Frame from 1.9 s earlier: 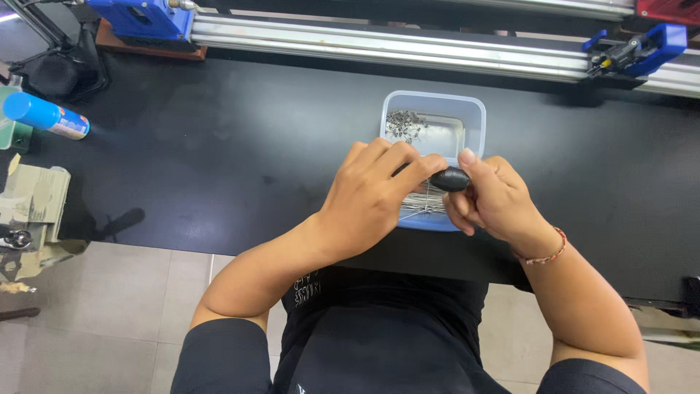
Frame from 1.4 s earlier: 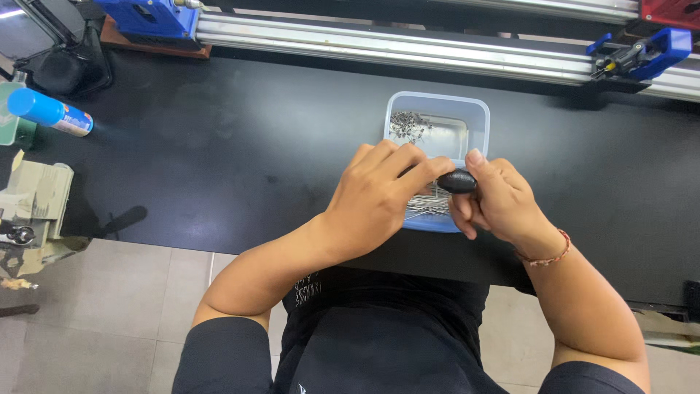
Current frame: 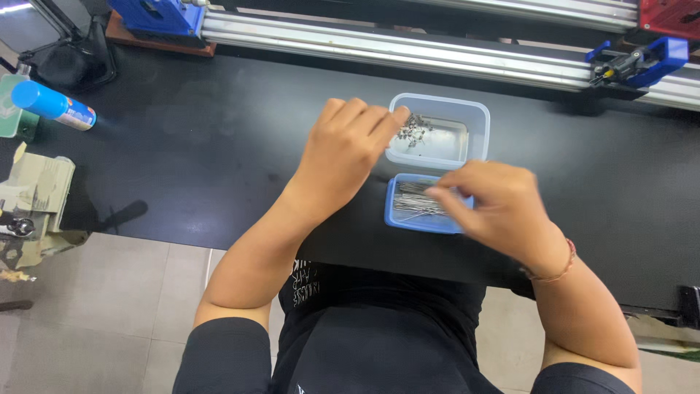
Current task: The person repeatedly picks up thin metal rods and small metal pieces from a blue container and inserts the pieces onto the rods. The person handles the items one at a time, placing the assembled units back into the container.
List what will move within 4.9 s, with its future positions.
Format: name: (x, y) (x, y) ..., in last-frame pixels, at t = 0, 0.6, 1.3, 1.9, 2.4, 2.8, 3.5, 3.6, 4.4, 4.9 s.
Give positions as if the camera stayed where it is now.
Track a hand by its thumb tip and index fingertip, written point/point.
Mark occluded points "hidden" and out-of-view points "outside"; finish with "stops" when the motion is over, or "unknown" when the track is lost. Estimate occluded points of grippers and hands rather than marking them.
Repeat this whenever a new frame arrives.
black-handled tool with thin metal pin: (416, 185) (401, 192) (414, 191) (413, 170) (412, 171) (403, 166) (419, 172) (422, 176) (406, 166) (405, 145)
black oval winding tool with metal tip: (475, 190) (501, 198) (483, 189) (447, 171) (448, 174) (446, 173) (448, 176) (450, 180) (448, 177) (474, 167)
thin metal wire: hidden (449, 185) (435, 190) (427, 167) (431, 187) (428, 196) (427, 176) (432, 179) (430, 180) hidden
left hand: (386, 134)/(409, 112) (415, 202)/(427, 178) (423, 204)/(437, 188) (412, 173)/(423, 156) (420, 180)/(432, 158) (420, 171)/(437, 154) (405, 169)/(431, 165) (420, 172)/(445, 124) (392, 173)/(442, 162) (412, 177)/(442, 108)
right hand: (439, 178)/(444, 182) (455, 192)/(453, 195) (453, 173)/(439, 175) (461, 176)/(459, 165) (448, 196)/(439, 166) (468, 150)/(453, 212) (446, 188)/(455, 167) (456, 173)/(446, 184) (474, 162)/(446, 178) (450, 179)/(462, 164)

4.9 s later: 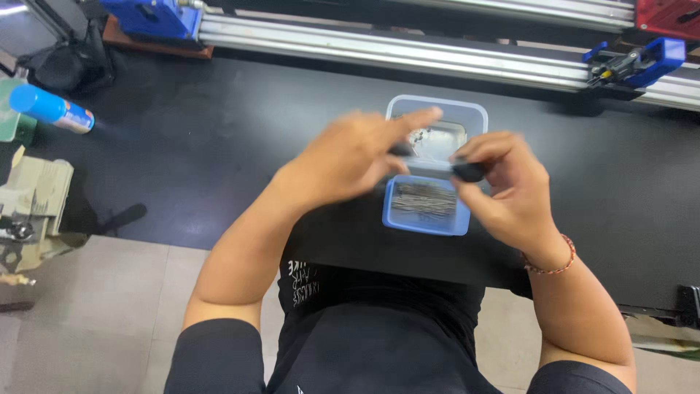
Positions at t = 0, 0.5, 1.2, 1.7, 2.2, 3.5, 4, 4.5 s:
black-handled tool with thin metal pin: (400, 150) (394, 175) (406, 199) (407, 177) (406, 172) (413, 171) (419, 174) (402, 165)
black oval winding tool with metal tip: (469, 171) hidden hidden (478, 185) (446, 174) (444, 173) (445, 178) (443, 178)
thin metal wire: hidden hidden (432, 193) (430, 178) (425, 171) (424, 174) stops
left hand: (408, 181)/(436, 113) (407, 187)/(422, 146) (424, 225)/(431, 201) (414, 191)/(427, 171) (410, 178)/(422, 159) (415, 172)/(431, 146) (417, 178)/(439, 158) (416, 177)/(433, 161)
right hand: (446, 183)/(457, 168) (438, 211)/(438, 215) (457, 186)/(438, 190) (458, 179)/(468, 153) (454, 179)/(456, 170) (441, 186)/(447, 158) (446, 190)/(451, 165) (441, 196)/(447, 161)

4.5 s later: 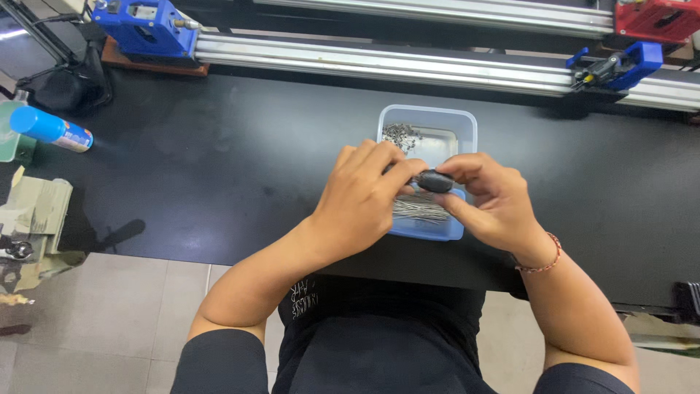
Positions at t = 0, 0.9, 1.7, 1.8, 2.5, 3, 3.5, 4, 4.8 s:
black-handled tool with thin metal pin: (394, 170) (408, 175) (393, 190) (391, 196) (404, 202) (402, 177) (407, 179) (414, 181) (398, 174)
black oval winding tool with metal tip: (435, 182) (452, 184) (474, 200) (474, 199) (467, 197) (462, 195) (434, 180) (440, 182) (439, 182)
thin metal wire: hidden hidden (430, 191) (434, 192) (430, 196) (423, 176) (417, 179) (427, 188) (420, 189)
left hand: (408, 181)/(424, 165) (421, 188)/(433, 114) (406, 202)/(423, 170) (405, 208)/(420, 186) (415, 217)/(428, 204) (404, 183)/(418, 165) (407, 182)/(421, 165) (419, 190)/(425, 162) (410, 179)/(429, 165)
right hand: (434, 199)/(438, 164) (439, 193)/(449, 170) (448, 193)/(445, 193) (448, 191)/(443, 190) (447, 182)/(436, 195) (457, 202)/(454, 196) (442, 194)/(439, 172) (443, 183)/(432, 192) (460, 161)/(446, 206)

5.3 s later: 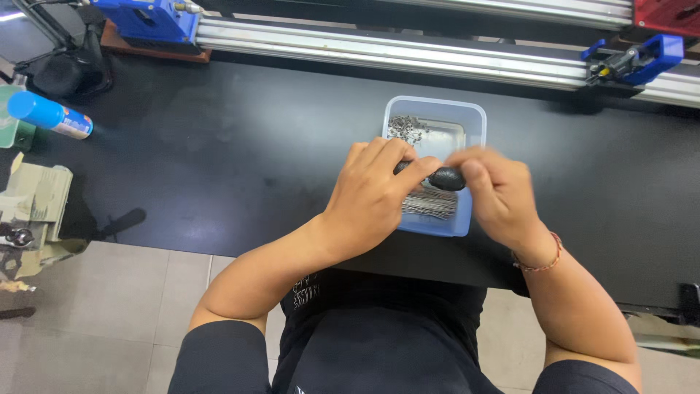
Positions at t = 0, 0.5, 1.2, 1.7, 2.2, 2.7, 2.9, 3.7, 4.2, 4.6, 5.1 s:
black-handled tool with thin metal pin: (402, 167) (403, 169) (403, 158) (403, 150) (415, 190) (412, 173) (407, 158) (410, 156) (415, 162) stops
black oval winding tool with metal tip: (446, 178) (449, 182) (484, 171) (487, 174) (490, 176) (492, 178) (476, 176) (457, 158) (445, 165) (455, 167) (456, 168)
thin metal wire: hidden hidden hidden hidden (439, 186) (437, 174) (434, 158) (429, 154) (427, 166) (435, 188) (435, 187)
left hand: (417, 177)/(437, 160) (417, 177)/(443, 164) (376, 137)/(407, 102) (409, 166)/(430, 125) (432, 221)/(437, 193) (427, 191)/(438, 175) (418, 171)/(429, 152) (412, 163)/(426, 144) (417, 169)/(433, 149) (435, 170)/(454, 155) (431, 170)/(453, 151)
right hand: (469, 155)/(451, 210) (469, 158)/(451, 221) (466, 172)/(480, 165) (439, 196)/(440, 196) (456, 179)/(439, 192) (453, 167)/(459, 144) (470, 188)/(461, 177) (458, 168)/(458, 156) (460, 171)/(440, 169) (479, 135)/(461, 208) (476, 136)/(471, 204)

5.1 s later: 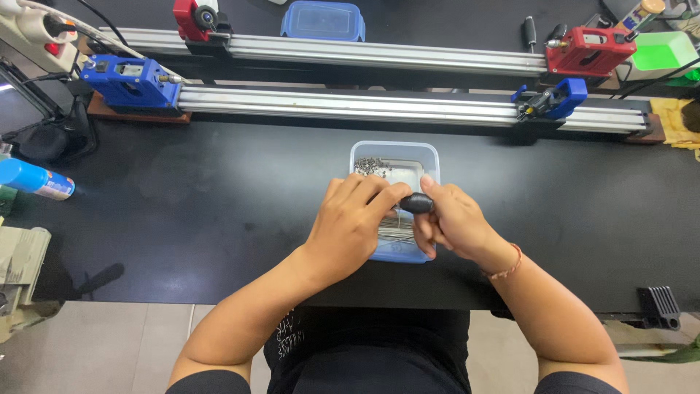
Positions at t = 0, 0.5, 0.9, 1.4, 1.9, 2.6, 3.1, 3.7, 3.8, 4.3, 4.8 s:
black-handled tool with thin metal pin: (379, 198) (382, 198) (384, 198) (389, 200) (355, 174) (375, 189) (376, 231) (376, 208) (372, 202) (370, 198) (375, 199)
black oval winding tool with metal tip: (416, 202) (418, 188) (410, 200) (412, 200) (438, 199) hidden hidden (448, 211) (431, 214) (409, 198) (400, 198)
thin metal wire: (398, 220) (398, 199) (395, 200) (397, 201) hidden hidden hidden hidden hidden hidden hidden
thin metal wire: hidden hidden hidden hidden hidden hidden (402, 227) (400, 209) (395, 201) (385, 198) (384, 199)
left hand: (392, 205)/(408, 188) (389, 195)/(408, 160) (377, 195)/(402, 167) (389, 203)/(402, 189) (352, 178)/(370, 173) (382, 201)/(395, 173) (397, 243)/(400, 228) (388, 224)/(396, 209) (380, 215)/(390, 196) (373, 202)/(380, 187) (378, 203)/(387, 188)
right hand: (429, 174)/(433, 233) (429, 166)/(433, 226) (410, 206)/(412, 190) (403, 212)/(411, 188) (423, 200)/(437, 192) (413, 235)/(410, 235) (409, 222)/(400, 228) (417, 208)/(419, 185) (426, 227)/(417, 217) (412, 206)/(411, 195) (409, 206)/(400, 192)

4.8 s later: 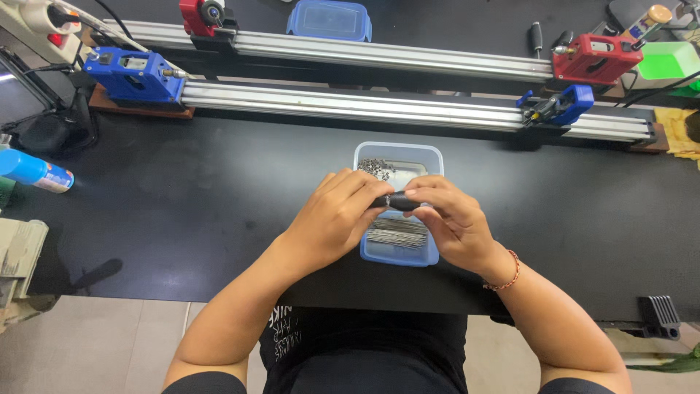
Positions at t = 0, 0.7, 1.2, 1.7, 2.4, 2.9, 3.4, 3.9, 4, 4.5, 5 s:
black-handled tool with thin metal pin: (380, 201) (373, 198) (373, 196) (377, 194) (372, 191) (375, 198) (371, 209) (367, 221) (370, 225) (371, 223) (373, 212)
black oval winding tool with metal tip: (405, 201) (411, 206) (414, 203) (417, 201) (411, 199) (430, 198) (440, 206) (450, 215) (450, 214) (449, 211) (448, 208)
thin metal wire: (388, 201) (396, 221) (396, 209) (398, 206) (394, 201) (404, 197) hidden hidden hidden hidden hidden
thin metal wire: hidden hidden hidden hidden hidden hidden hidden (404, 208) (394, 222) (400, 217) (400, 211)
left hand: (382, 206)/(392, 190) (390, 206)/(402, 192) (388, 201)/(403, 188) (391, 203)/(409, 186) (389, 198)/(405, 186) (391, 213)/(392, 148) (352, 165)/(371, 152) (377, 227)/(394, 192) (383, 233)/(392, 214) (390, 247)/(395, 223) (386, 232)/(398, 207)
right hand: (413, 210)/(405, 195) (423, 197)/(413, 177) (431, 181)/(424, 231) (431, 181)/(426, 240) (400, 214)/(406, 185) (415, 209)/(418, 185) (399, 214)/(401, 219) (415, 215)/(418, 217) (409, 220)/(409, 230) (412, 209)/(405, 221) (417, 192)/(414, 182)

